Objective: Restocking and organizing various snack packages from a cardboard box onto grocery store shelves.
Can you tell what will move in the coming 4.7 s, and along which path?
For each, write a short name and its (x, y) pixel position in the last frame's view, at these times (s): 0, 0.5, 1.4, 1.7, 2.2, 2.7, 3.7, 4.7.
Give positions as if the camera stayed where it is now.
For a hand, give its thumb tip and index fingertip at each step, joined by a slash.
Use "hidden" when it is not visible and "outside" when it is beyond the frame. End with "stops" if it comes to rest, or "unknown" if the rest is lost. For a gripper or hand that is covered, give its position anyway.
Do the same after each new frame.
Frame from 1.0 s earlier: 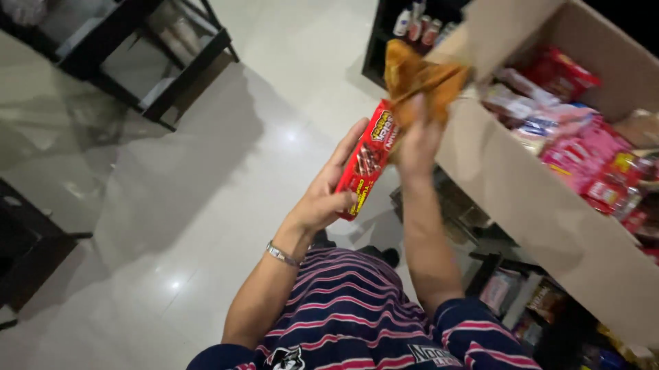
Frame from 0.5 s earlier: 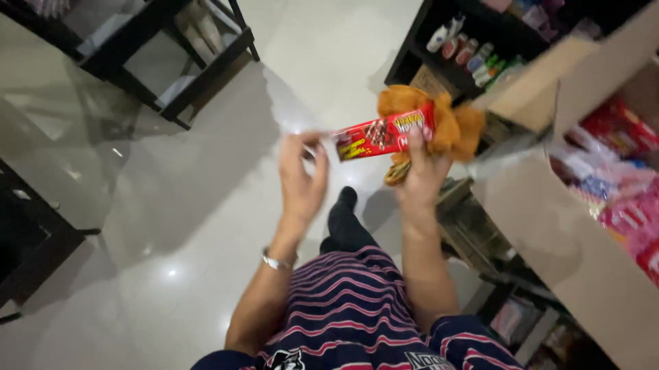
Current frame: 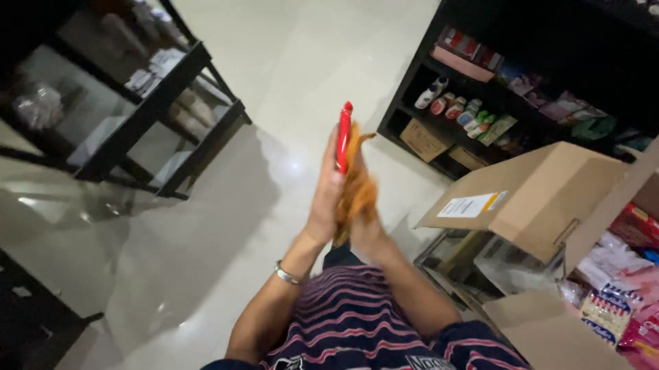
red wafer snack pack: (344, 139) (390, 9) outside outside outside outside outside hidden
orange cloth: (357, 185) (397, 108) outside outside outside outside outside outside
left hand: (336, 176)/(336, 129) (380, 62)/(380, 21) outside outside outside outside outside outside
right hand: (335, 198)/(345, 152) (382, 114)/(382, 92) outside outside outside outside outside outside

